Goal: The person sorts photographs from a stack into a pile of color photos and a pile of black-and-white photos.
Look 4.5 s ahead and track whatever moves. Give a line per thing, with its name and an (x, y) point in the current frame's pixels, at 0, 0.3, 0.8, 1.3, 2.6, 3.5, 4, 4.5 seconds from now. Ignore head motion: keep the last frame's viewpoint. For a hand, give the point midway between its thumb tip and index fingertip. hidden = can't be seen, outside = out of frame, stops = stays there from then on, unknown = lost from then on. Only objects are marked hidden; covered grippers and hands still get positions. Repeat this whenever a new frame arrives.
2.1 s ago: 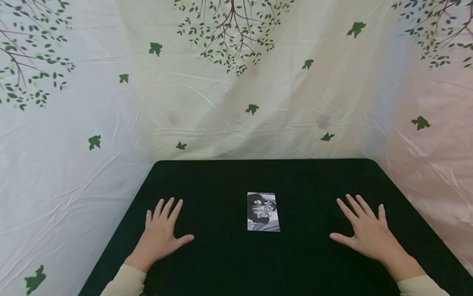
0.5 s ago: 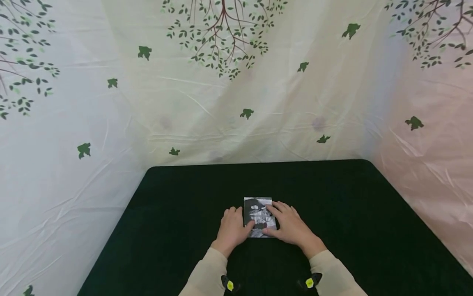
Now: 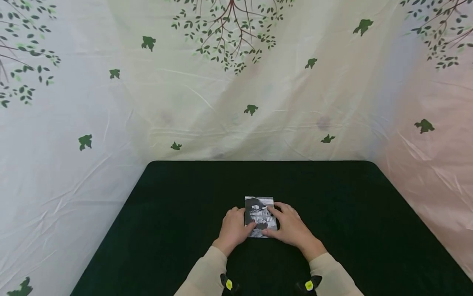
black-and-white photo of a person in dark clothes: (260, 217) (261, 217) (261, 217) (261, 217) (260, 215) (262, 212) (245, 214) (222, 219)
left hand: (251, 217) (251, 216) (251, 217) (251, 217) (249, 214) (247, 207) (231, 207) (210, 212)
right hand: (265, 218) (266, 218) (266, 218) (267, 218) (267, 216) (275, 205) (260, 209) (236, 213)

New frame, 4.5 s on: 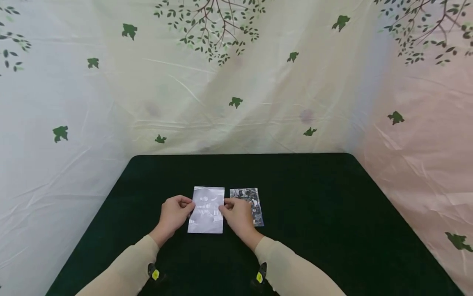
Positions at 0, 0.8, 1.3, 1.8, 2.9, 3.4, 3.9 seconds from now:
left hand: (194, 203) (190, 210) (190, 212) (190, 212) (189, 210) stops
right hand: (221, 203) (215, 209) (215, 209) (215, 209) (214, 208) (213, 208) (220, 199)

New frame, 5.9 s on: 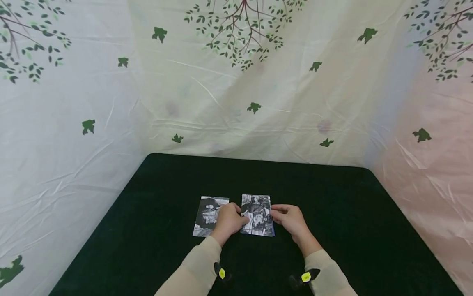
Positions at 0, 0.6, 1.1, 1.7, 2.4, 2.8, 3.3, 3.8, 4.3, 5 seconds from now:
high-contrast black-and-white group photo: (257, 215) (257, 213) (257, 213) (257, 209) (257, 203) (258, 202) (253, 200) (224, 209) (210, 213) (210, 212)
left hand: (246, 216) (245, 214) (245, 213) (244, 206) (244, 200) (244, 200) (239, 198) (210, 208) (198, 211) (198, 210)
right hand: (272, 209) (273, 208) (273, 207) (273, 204) (273, 201) (274, 200) (269, 198) (241, 211) (226, 217) (226, 220)

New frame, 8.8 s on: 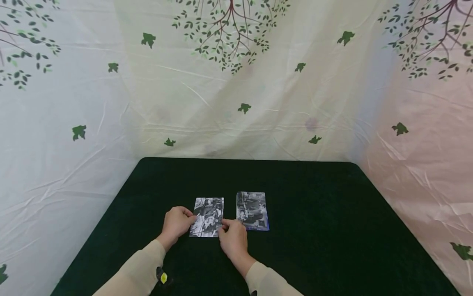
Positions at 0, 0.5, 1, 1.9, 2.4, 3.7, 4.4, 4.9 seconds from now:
left hand: (195, 217) (199, 219) (227, 214) (244, 212) (244, 213) (244, 214) (242, 208) (243, 206)
right hand: (221, 224) (225, 224) (266, 209) (271, 207) stops

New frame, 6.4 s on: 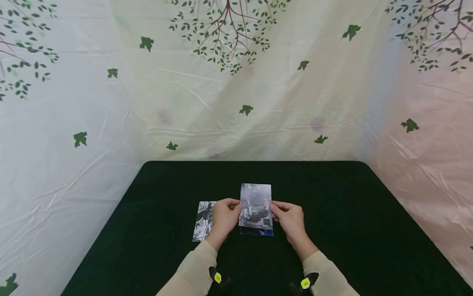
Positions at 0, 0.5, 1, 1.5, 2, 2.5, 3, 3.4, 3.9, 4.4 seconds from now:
gray black-and-white scene photo: (256, 206) (241, 211) (226, 213) (210, 216) stops
left hand: (242, 204) (228, 207) (211, 210) (196, 215) stops
right hand: (271, 204) (257, 210) (242, 212) (226, 215) stops

